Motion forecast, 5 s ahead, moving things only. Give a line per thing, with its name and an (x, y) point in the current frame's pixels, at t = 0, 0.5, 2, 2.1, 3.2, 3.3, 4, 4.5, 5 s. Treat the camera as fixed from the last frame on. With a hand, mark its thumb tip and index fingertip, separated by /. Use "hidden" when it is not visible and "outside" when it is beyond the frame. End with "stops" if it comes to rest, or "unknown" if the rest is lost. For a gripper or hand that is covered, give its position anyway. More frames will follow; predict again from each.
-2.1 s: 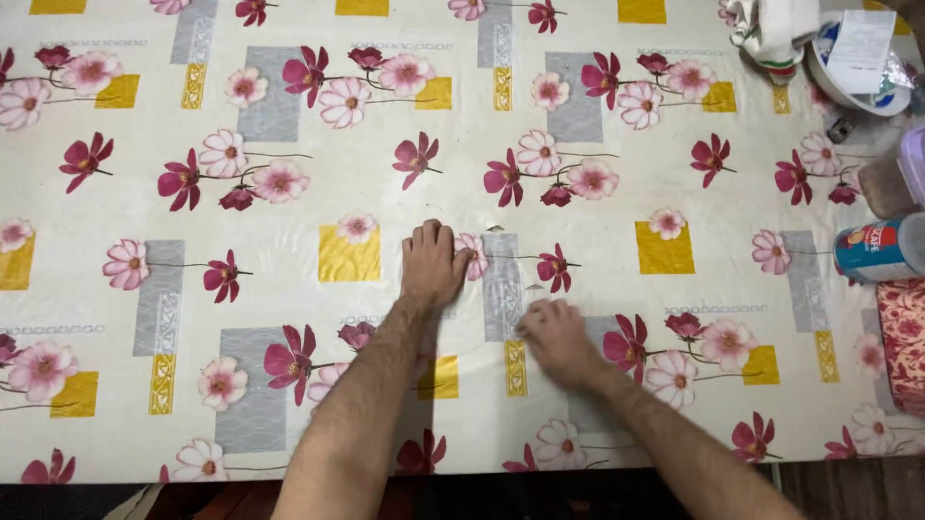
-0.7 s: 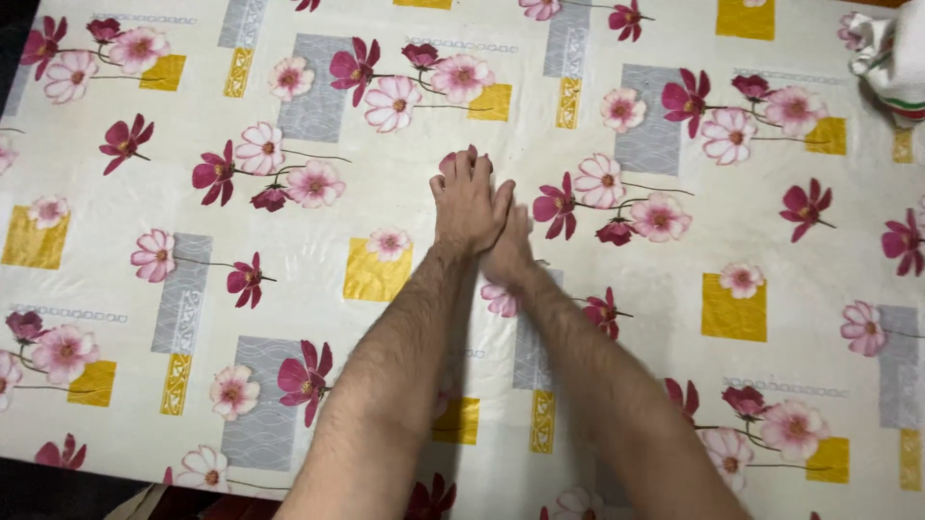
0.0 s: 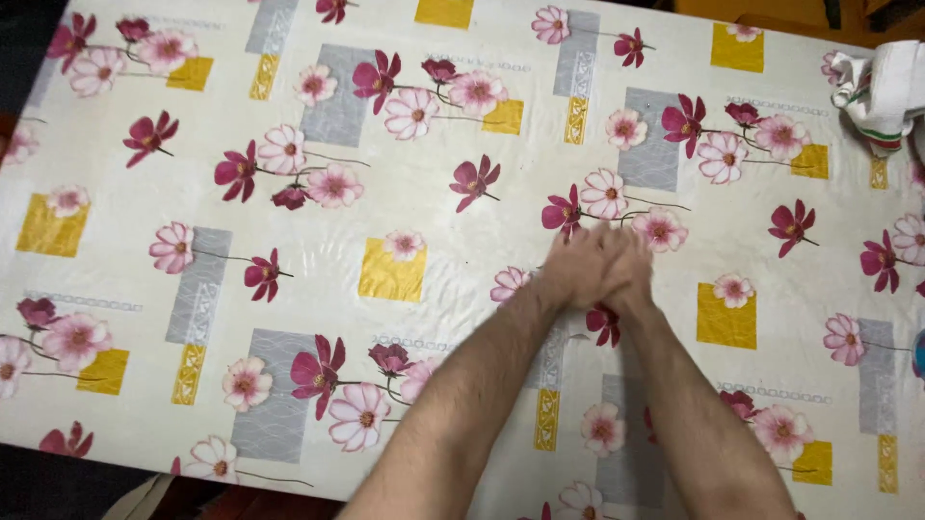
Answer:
small crumpled whitish wiping wad: hidden hidden (542, 172) (557, 183) (691, 288) (693, 273) (679, 388) (755, 318) (777, 210)
left hand: (634, 278)/(628, 236) (490, 242)/(466, 200) (519, 203)/(507, 159) (520, 185)/(502, 140) (540, 263)/(538, 200) (543, 265)/(540, 204) (662, 318)/(663, 261) (672, 322)/(667, 273) (595, 254)/(578, 224)
right hand: (584, 256)/(589, 238) (472, 302)/(467, 273) (532, 196)/(540, 192) (483, 244)/(487, 241) (682, 293)/(694, 288) (683, 278)/(694, 272) (667, 398)/(681, 367) (742, 323)/(764, 311) (743, 216)/(769, 211)

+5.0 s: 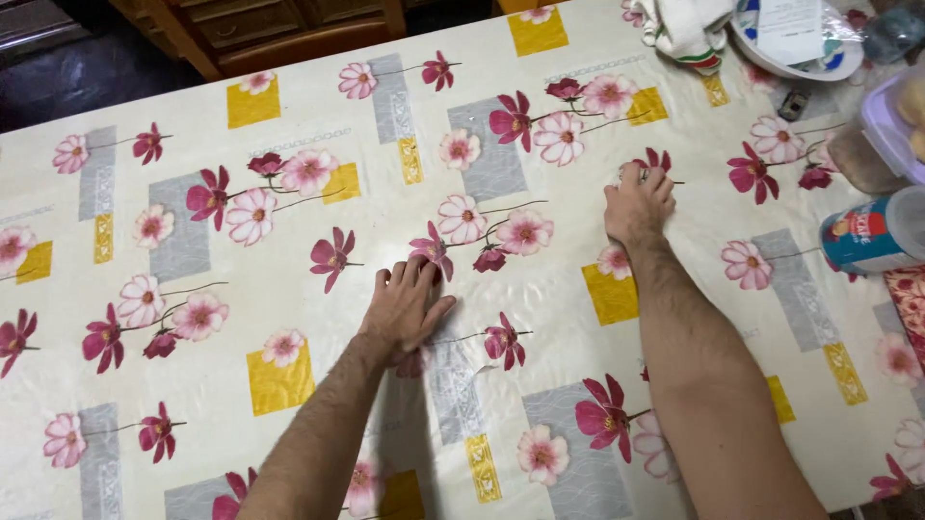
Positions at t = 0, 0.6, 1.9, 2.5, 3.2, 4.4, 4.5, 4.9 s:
small crumpled whitish wiping wad: (633, 173) (430, 243) outside (277, 330) outside outside outside (451, 512)
left hand: (454, 298)/(434, 271) (421, 304)/(398, 275) (242, 427)/(224, 392) (163, 471)/(151, 435) (165, 432)/(153, 403) (213, 415)/(178, 376) (233, 407)/(195, 369) (389, 378)/(361, 334)
right hand: (607, 190)/(627, 176) (430, 274)/(431, 247) outside (275, 345)/(279, 329) outside outside outside outside

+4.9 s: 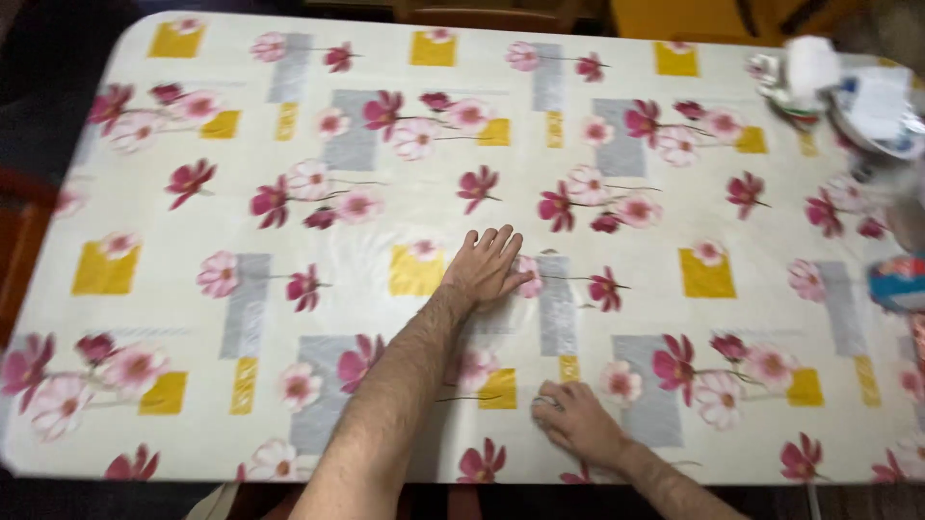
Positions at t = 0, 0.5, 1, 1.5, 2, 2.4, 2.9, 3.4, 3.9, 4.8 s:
small crumpled whitish wiping wad: (546, 400) (647, 268) (515, 264) (651, 358) (744, 273) hidden hidden hidden (906, 368) (585, 323)
left hand: (531, 277)/(516, 238) (562, 288)/(551, 247) (518, 254)/(499, 225) (623, 279)/(610, 248) (638, 285)/(625, 256) (580, 205)/(560, 204) (709, 292)/(683, 271) (736, 310)/(711, 286) (727, 296)/(703, 273) (655, 240)/(634, 218)
right hand: (541, 424)/(536, 413) (635, 277)/(642, 266) (505, 292)/(510, 283) (650, 359)/(656, 370) (728, 273)/(749, 273) (602, 256)/(605, 252) (647, 331)/(668, 332) (856, 345)/(884, 351) (880, 367)/(899, 372) (575, 347)/(585, 347)

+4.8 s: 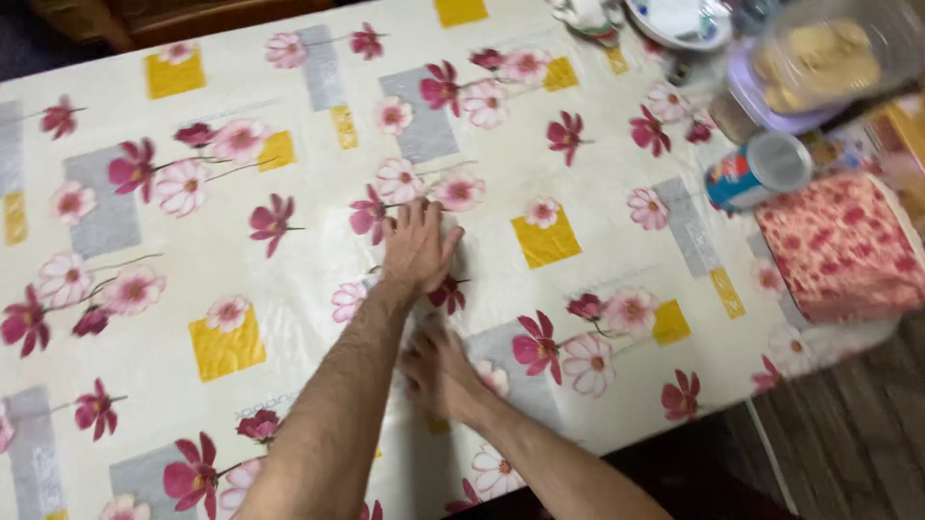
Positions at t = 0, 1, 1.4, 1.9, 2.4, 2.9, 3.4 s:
small crumpled whitish wiping wad: (413, 347) (333, 223) (349, 252) (370, 291) (242, 252) (199, 458) (341, 294)
left hand: (462, 230)/(439, 210) (205, 318)/(187, 312) (175, 326)/(155, 318) (172, 313)/(154, 302) (115, 344)/(97, 335) (146, 318)/(120, 309) (110, 355)/(91, 345)
right hand: (409, 376)/(417, 375) (334, 223)/(339, 219) (203, 418)/(202, 400) (370, 306)/(369, 298) (245, 269)/(241, 250) (215, 485)/(190, 470) (342, 306)/(348, 292)

